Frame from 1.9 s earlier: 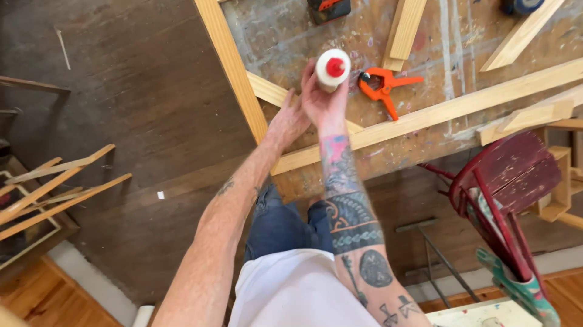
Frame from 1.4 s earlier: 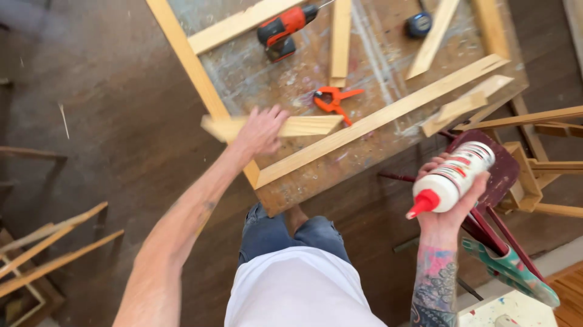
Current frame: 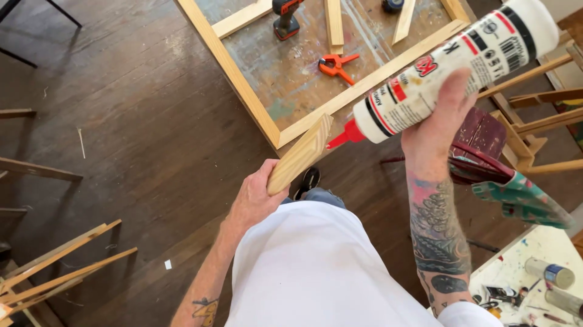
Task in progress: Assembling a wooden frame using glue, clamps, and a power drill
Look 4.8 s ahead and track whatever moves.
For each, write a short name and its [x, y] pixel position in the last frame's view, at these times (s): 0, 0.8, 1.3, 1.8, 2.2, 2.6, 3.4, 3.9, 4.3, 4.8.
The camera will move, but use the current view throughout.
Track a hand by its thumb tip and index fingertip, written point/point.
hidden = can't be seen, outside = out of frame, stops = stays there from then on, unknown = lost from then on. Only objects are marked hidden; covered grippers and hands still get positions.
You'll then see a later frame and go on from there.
white glue bottle with red nozzle: [451, 73] [455, 75] [459, 75] [460, 75] [463, 72] [466, 75] [470, 78] [482, 77] [498, 76] [504, 97]
short mitred wooden brace: [297, 159] [307, 164] [312, 165] [313, 166] [312, 169] [313, 168] [310, 174] [304, 187] [306, 192] [306, 195]
left hand: [284, 187]/[283, 172] [298, 191]/[293, 176] [304, 193]/[297, 178] [305, 194]/[300, 179] [306, 197]/[301, 185] [307, 197]/[302, 186] [310, 200]/[305, 191] [309, 208]/[308, 201] [307, 219]/[311, 211] [303, 222]/[307, 214]
right hand: [458, 79]/[462, 61] [463, 68]/[475, 45] [468, 67]/[477, 46] [470, 66]/[476, 45] [472, 67]/[482, 49] [480, 67]/[483, 50] [466, 86]/[510, 66] [498, 81]/[517, 63] [538, 83]/[500, 54] [559, 112]/[519, 54]

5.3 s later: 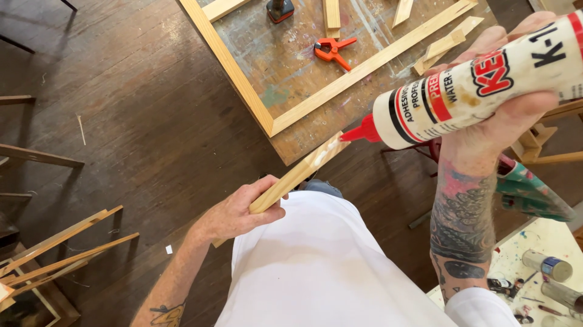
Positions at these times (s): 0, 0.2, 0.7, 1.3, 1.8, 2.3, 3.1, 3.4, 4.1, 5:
white glue bottle with red nozzle: [490, 82] [491, 79] [494, 75] [517, 28] [432, 49] [429, 45] [430, 31] [440, 14] outside outside
short mitred wooden brace: [285, 185] [284, 184] [284, 181] [231, 108] [254, 78] [262, 84] [266, 88] [268, 79] [287, 48] [118, 40]
left hand: [280, 214]/[282, 205] [279, 213]/[279, 204] [278, 211]/[278, 202] [227, 107]/[239, 91] [241, 46]/[254, 48] [246, 48]/[261, 52] [252, 53]/[265, 58] [255, 44]/[268, 49] [269, 10]/[286, 22] [114, 20]/[116, 21]
right hand: [545, 107]/[517, 36] [553, 98]/[524, 18] [545, 98]/[525, 21] outside [488, 43]/[462, 5] [458, 38]/[469, 3] [460, 20]/outside [472, 21]/[494, 3] outside outside

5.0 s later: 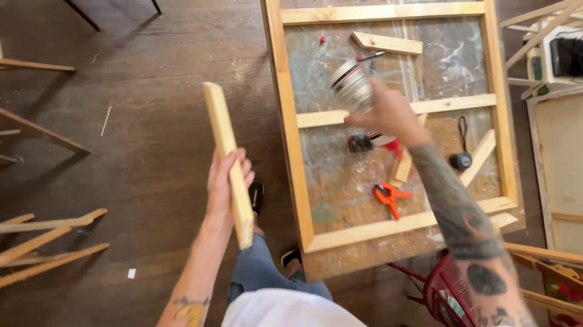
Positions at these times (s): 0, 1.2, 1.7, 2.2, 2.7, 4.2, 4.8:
white glue bottle with red nozzle: [360, 98] [330, 83] stops
short mitred wooden brace: [230, 163] [277, 186] [335, 289] [347, 311] [342, 308] [343, 303] [347, 298]
left hand: [238, 152]/[234, 139] [266, 214]/[271, 194] [317, 323]/[323, 296] outside/[336, 318] outside/[330, 318] outside/[331, 309] outside/[333, 306]
right hand: [352, 120]/[365, 90] [343, 166]/[332, 132] outside outside/[419, 320] outside/[415, 316] [456, 317]/[443, 287] outside

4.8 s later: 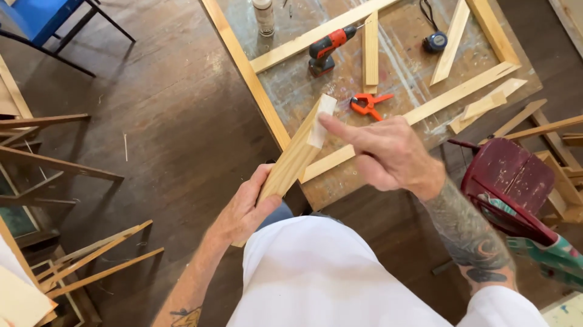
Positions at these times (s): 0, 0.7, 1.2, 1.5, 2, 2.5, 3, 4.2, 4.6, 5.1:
short mitred wooden brace: [291, 162] [290, 164] [292, 164] [291, 163] [288, 155] [249, 124] [274, 135] stops
left hand: [279, 197]/[284, 174] [278, 201]/[283, 177] [278, 200]/[283, 177] [276, 198]/[281, 177] [277, 187]/[284, 167] [240, 90]/[246, 89] [264, 99]/[267, 104] [272, 102]/[275, 106] [271, 103]/[273, 106] [270, 99]/[270, 103]
right hand: [357, 171]/[328, 155] [364, 126]/[322, 100] [361, 124]/[323, 100] [361, 121]/[330, 93] [351, 167]/[312, 144] [339, 192]/[304, 179] [318, 200]/[280, 189] [314, 193]/[275, 188] [320, 184]/[279, 181] [331, 178]/[289, 160]

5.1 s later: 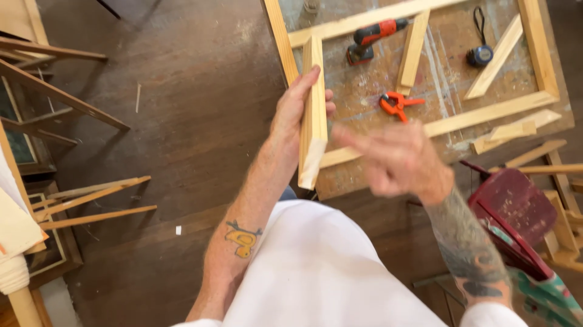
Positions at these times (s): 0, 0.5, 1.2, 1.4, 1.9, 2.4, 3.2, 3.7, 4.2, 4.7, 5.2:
short mitred wooden brace: [313, 110] [312, 105] [311, 98] [310, 97] [313, 101] [312, 101] [313, 102] [310, 103] [307, 100] [232, 61] [210, 95]
left hand: [319, 67]/[311, 74] [318, 61]/[320, 65] [308, 57]/[308, 60] [309, 56]/[309, 60] [315, 57]/[314, 62] [316, 56]/[317, 62] [318, 58]/[320, 64] [315, 58]/[318, 64] [311, 56]/[311, 58] [259, 44]/[239, 50] [242, 67]/[219, 78]
right hand: [369, 159]/[332, 132] [349, 201]/[314, 185] [344, 193]/[312, 167] [353, 189]/[318, 173] [349, 210]/[314, 188] [346, 231]/[312, 204] [351, 186]/[314, 168] [361, 160]/[327, 137] [339, 221]/[303, 195] [356, 173]/[377, 123] [319, 147]/[355, 92]

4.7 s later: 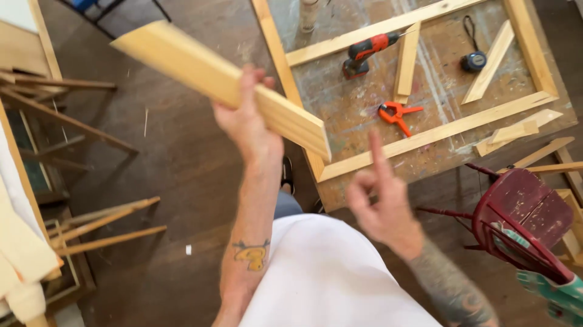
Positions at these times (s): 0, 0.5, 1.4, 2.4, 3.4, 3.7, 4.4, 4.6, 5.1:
short mitred wooden brace: [232, 86] [212, 120] [217, 118] [259, 120] [234, 175] [225, 196] [328, 157] [334, 157] [343, 127]
left hand: [256, 70]/[238, 76] [241, 93]/[220, 104] [246, 90]/[224, 101] [287, 93]/[263, 101] [203, 159]/[208, 170] [198, 178]/[196, 185] [335, 174]/[337, 150] [344, 171]/[356, 156] [321, 125]/[332, 114]
right hand: [356, 185]/[371, 135] [317, 162]/[348, 108] [329, 154]/[371, 104] [400, 184]/[405, 122] [398, 214]/[375, 203] [392, 199]/[369, 192] [392, 186]/[394, 168] [382, 172]/[380, 138] [374, 155]/[381, 125]

